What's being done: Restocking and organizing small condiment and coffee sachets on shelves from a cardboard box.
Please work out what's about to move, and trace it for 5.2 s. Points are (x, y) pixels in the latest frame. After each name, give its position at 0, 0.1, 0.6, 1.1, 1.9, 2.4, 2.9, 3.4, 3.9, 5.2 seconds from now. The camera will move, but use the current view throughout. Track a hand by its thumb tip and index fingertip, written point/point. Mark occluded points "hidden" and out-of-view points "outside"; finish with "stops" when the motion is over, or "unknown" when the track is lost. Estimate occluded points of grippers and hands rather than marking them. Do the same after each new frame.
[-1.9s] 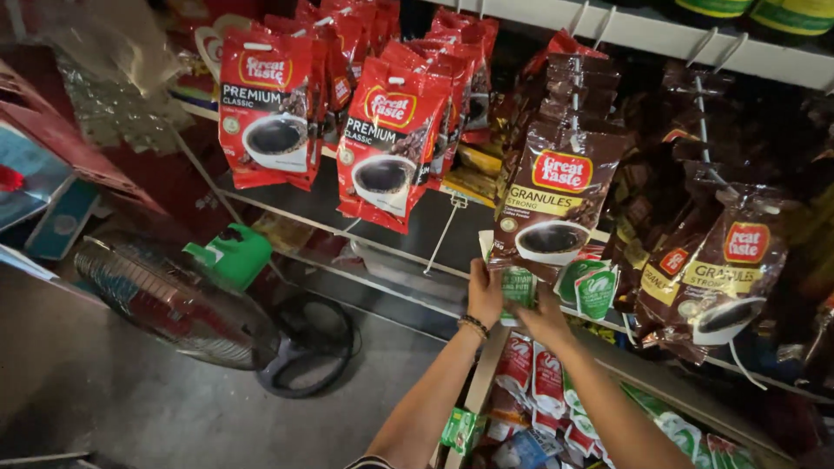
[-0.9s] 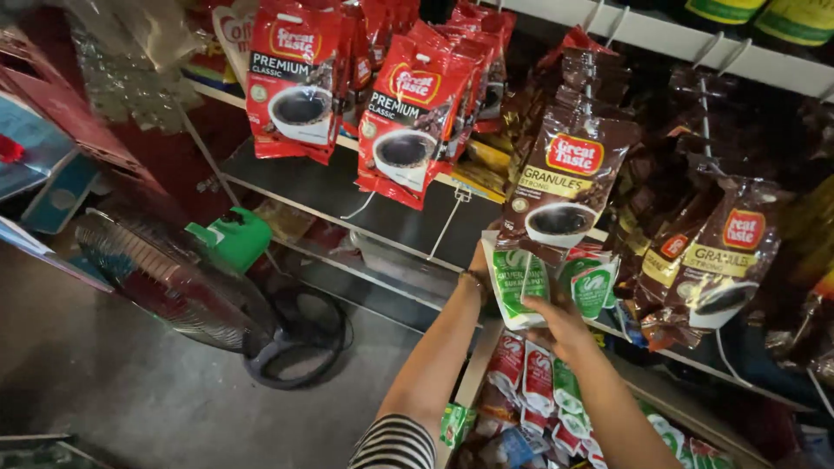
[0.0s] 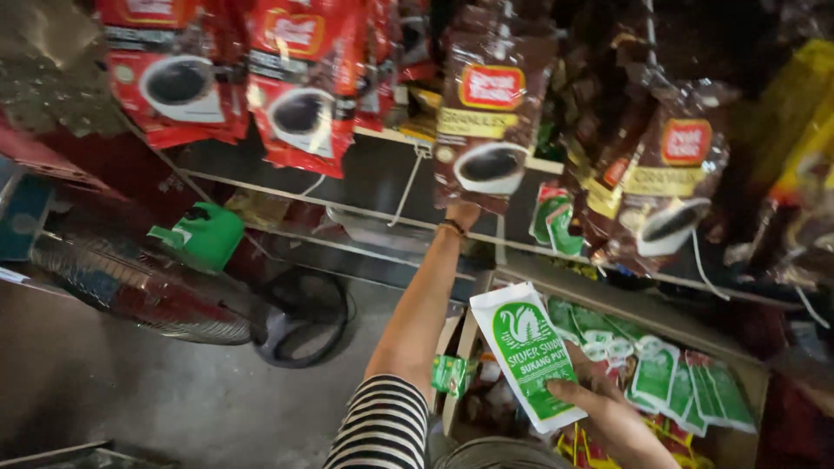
green and white vinegar sachet: (528, 356) (536, 369) (575, 376) (576, 342) hidden hidden hidden hidden hidden hidden
green vinegar sachet with red corner: (558, 221) (558, 221) (558, 221) (558, 221) (558, 221) (558, 221) (558, 240) (567, 270) (604, 326) (652, 373)
left hand: (480, 182)/(490, 182) (481, 197)/(486, 195) (551, 363)/(556, 367) (579, 391)/(574, 381) (547, 330)/(544, 322) (522, 223)/(519, 215) (532, 218)/(537, 211) (533, 236)/(537, 244) (566, 292)/(572, 286) (610, 424)/(609, 415)
right hand: (553, 383)/(547, 341) (560, 398)/(554, 362) (582, 388)/(581, 377) (600, 345)/(587, 343) (559, 314)/(563, 287) (543, 250)/(557, 221) (543, 260)/(555, 240) (557, 303)/(556, 290) (581, 382)/(582, 343) (631, 392)/(636, 388)

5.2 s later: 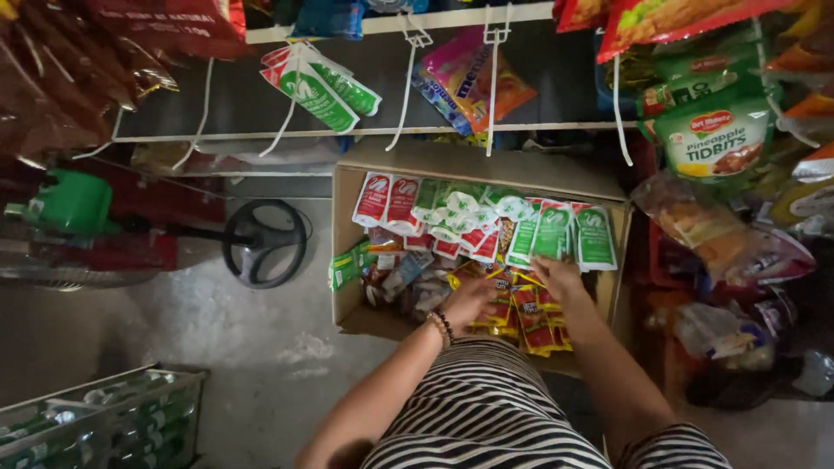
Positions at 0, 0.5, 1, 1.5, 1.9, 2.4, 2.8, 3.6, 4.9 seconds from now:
green vinegar sachet with red corner: (553, 232) (540, 199) (540, 199) (540, 199) (540, 199) (540, 199) (540, 199) (540, 199) hidden
green vinegar sachet with red corner: (313, 94) (313, 94) (313, 94) (316, 58) (276, 72) (222, 129) (228, 174) (505, 236) (530, 196)
left hand: (492, 293)/(497, 285) (482, 256)/(487, 257) (381, 123)/(368, 121) (356, 61)/(354, 58) (334, 74)/(348, 68) (307, 138)/(326, 134) (292, 186)/(317, 184) (510, 252)/(515, 245) (502, 236)/(508, 228)
right hand: (539, 255)/(549, 249) (501, 235)/(500, 233) (394, 135)/(400, 101) (367, 97)/(383, 46) (343, 112)/(360, 88) (332, 178)/(347, 146) (329, 229)/(360, 195) (509, 253)/(514, 250) (538, 217)/(535, 219)

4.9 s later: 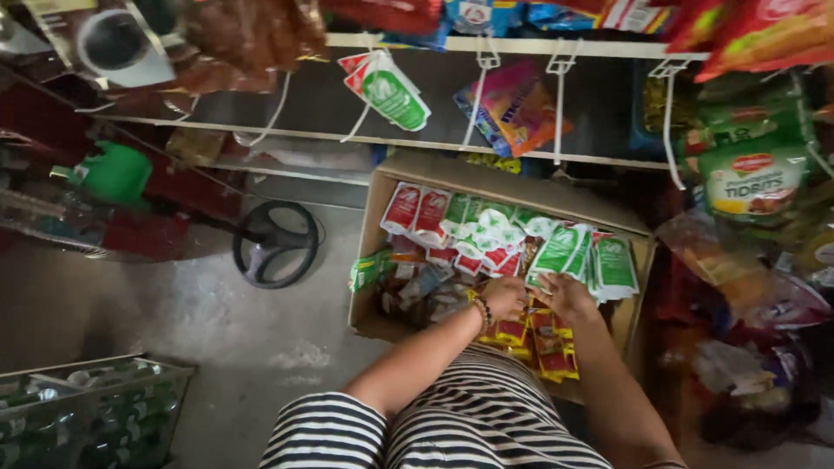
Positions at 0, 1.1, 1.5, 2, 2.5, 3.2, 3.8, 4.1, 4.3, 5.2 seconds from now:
green vinegar sachet with red corner: (556, 254) hidden hidden hidden (584, 236) (584, 236) (584, 236) (584, 236) (584, 236) hidden
green vinegar sachet with red corner: (388, 94) (388, 94) (411, 66) (408, 77) (387, 112) (394, 207) (516, 283) (569, 281) (589, 266) (585, 248)
left hand: (524, 290)/(530, 282) (425, 96)/(425, 83) (437, 62)/(434, 51) (422, 70)/(435, 70) (405, 115)/(419, 114) (390, 205)/(400, 196) (499, 272)/(505, 274) (556, 291)/(559, 294) (573, 285)/(576, 285) (527, 293)/(532, 281)
right hand: (558, 273)/(555, 275) (460, 94)/(480, 53) (440, 94)/(457, 54) (437, 107)/(453, 86) (413, 157)/(429, 139) (408, 246)/(417, 234) (510, 299)/(507, 294) (558, 298)/(557, 298) (572, 290)/(570, 285) (585, 275)/(592, 267)

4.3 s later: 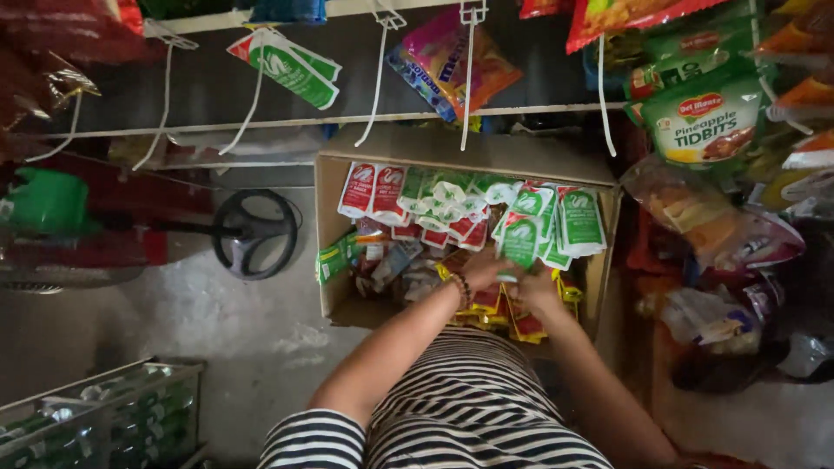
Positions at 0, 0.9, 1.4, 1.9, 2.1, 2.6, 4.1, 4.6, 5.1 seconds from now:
green vinegar sachet with red corner: (519, 244) (526, 219) (546, 182) (546, 182) (546, 182) (546, 182) (546, 182) (546, 182) hidden
green vinegar sachet with red corner: (289, 69) (289, 69) (289, 69) (289, 69) (302, 58) (272, 70) (387, 194) (531, 226) (551, 200)
left hand: (511, 260)/(516, 259) (470, 273)/(475, 260) (417, 183)/(424, 180) (344, 81)/(338, 68) (339, 52)/(338, 36) (326, 49)/(329, 34) (402, 210)/(401, 208) (511, 270)/(514, 251) (505, 282)/(507, 267)
right hand: (510, 266)/(510, 260) (529, 246)/(537, 235) (459, 194)/(468, 172) (371, 116)/(391, 71) (355, 87)/(377, 33) (335, 65)/(372, 24) (417, 230)/(421, 228) (521, 247)/(521, 248) (543, 228)/(544, 231)

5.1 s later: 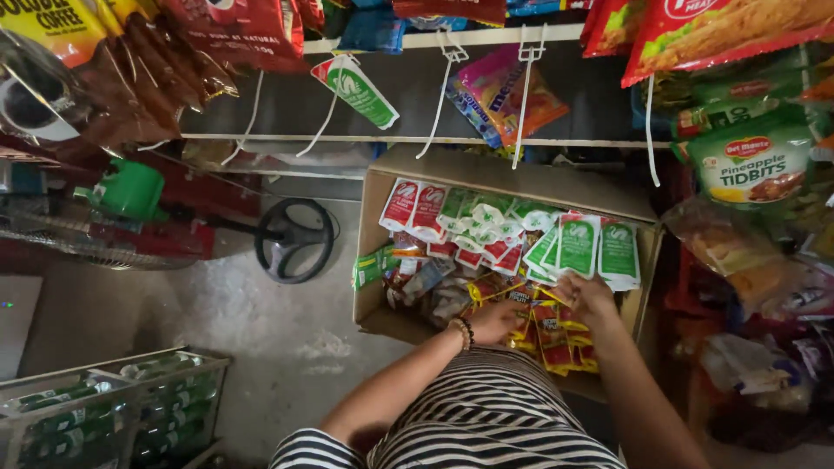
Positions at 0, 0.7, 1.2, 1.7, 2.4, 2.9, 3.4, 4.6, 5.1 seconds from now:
green vinegar sachet with red corner: (576, 246) (573, 228) (536, 209) (536, 209) (536, 209) (536, 209) (536, 209) hidden hidden
green vinegar sachet with red corner: (358, 91) (358, 91) (358, 91) (358, 91) (352, 63) (309, 111) (274, 183) hidden hidden
cardboard box of sachets: (506, 261) (506, 261) (506, 261) (506, 261) (506, 261) (506, 261) (506, 261) (486, 243) (502, 257)
left hand: (524, 323)/(527, 307) (500, 258)/(496, 242) (359, 158)/(330, 124) (305, 110)/(303, 96) (316, 96)/(316, 86) (318, 104)/(312, 86) (328, 119)/(350, 112) (361, 251)/(341, 245) (364, 222)/(358, 221)
right hand: (568, 270)/(570, 273) (550, 241)/(581, 228) (433, 154)/(471, 109) (380, 77)/(398, 48) (385, 89)/(405, 75) (369, 141)/(382, 128) (329, 210)/(338, 202) (607, 254)/(617, 252) (613, 293)/(628, 300)

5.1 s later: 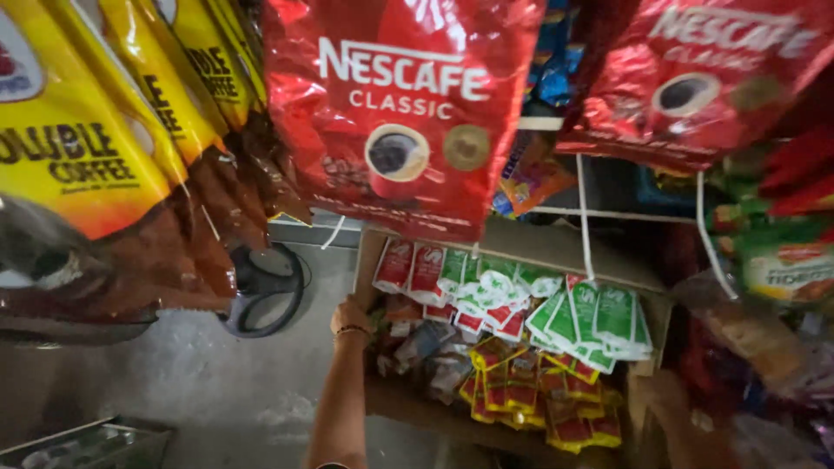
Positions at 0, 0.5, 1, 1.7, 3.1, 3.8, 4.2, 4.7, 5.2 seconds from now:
Del Monte pineapple tidbits pouch: (790, 264) (790, 264) (790, 264) (790, 264) (790, 264) (801, 288) (829, 304) outside outside
left hand: (360, 299)/(353, 296) (366, 303)/(357, 296) (368, 298)/(359, 294) (410, 359)/(403, 359) (629, 347)/(618, 329) (764, 262)/(741, 240) (796, 265)/(776, 243) (823, 278)/(811, 259) outside/(824, 270)
right hand: (620, 371)/(634, 376) (635, 317)/(658, 319) (637, 360)/(654, 366) (622, 382)/(657, 375) (717, 344)/(736, 319) outside/(815, 308) outside outside outside

